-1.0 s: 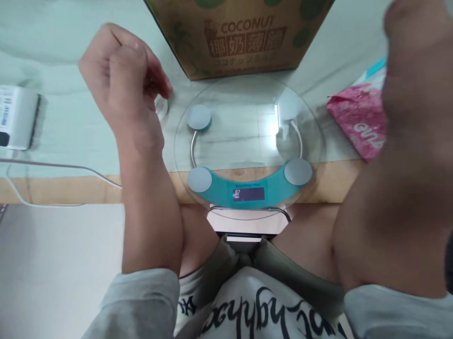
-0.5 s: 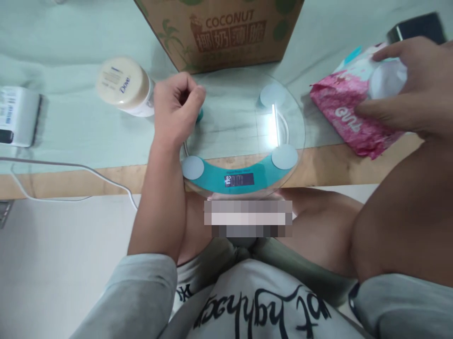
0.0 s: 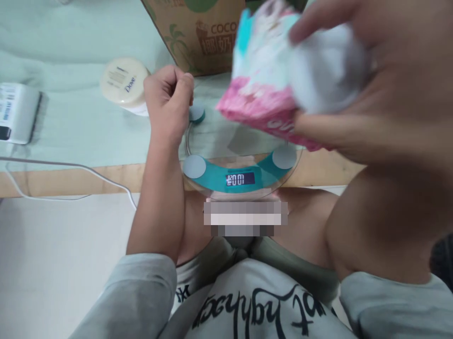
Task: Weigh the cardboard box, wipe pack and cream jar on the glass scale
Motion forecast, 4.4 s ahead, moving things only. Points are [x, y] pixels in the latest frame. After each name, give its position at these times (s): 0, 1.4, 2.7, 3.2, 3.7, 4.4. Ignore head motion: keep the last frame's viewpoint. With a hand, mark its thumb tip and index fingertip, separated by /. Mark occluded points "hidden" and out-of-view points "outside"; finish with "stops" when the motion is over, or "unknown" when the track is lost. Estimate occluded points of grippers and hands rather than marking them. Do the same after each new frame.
pink wet wipe pack: hidden [240, 128] hidden [363, 107] stops
Dove cream jar: [127, 87] [127, 87] [127, 87] [135, 88] hidden [244, 118]
left hand: [196, 71]/[183, 98] [166, 75]/[152, 100] unknown

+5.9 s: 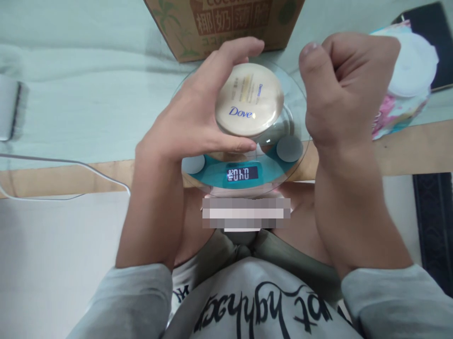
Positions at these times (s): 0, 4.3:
Dove cream jar: [249, 102] [72, 71]

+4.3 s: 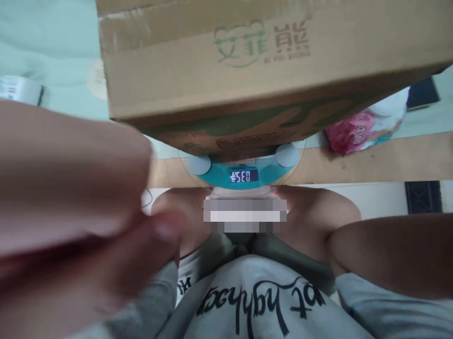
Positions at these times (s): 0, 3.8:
brown cardboard box: [262, 75] [239, 15]

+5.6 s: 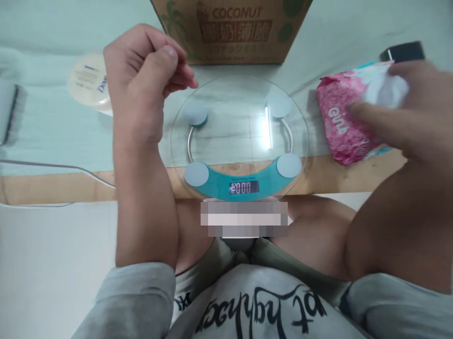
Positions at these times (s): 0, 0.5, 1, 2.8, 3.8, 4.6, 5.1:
pink wet wipe pack: hidden [365, 109] hidden [254, 140] hidden [382, 106] [382, 106]
Dove cream jar: [92, 83] [92, 83] [92, 83] [92, 83] hidden [260, 119] [253, 116]
left hand: [173, 52]/[182, 58] [182, 47]/[190, 51] [172, 53]/[179, 59] unknown

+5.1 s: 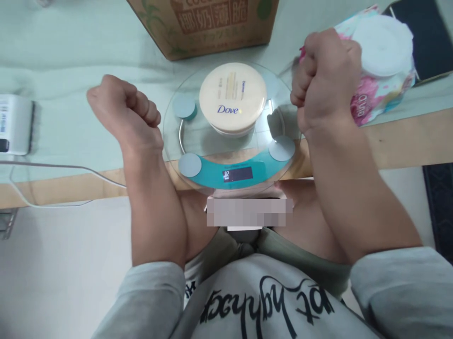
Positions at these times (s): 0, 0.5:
left hand: [123, 81]/[116, 108] [197, 96]/[190, 51]

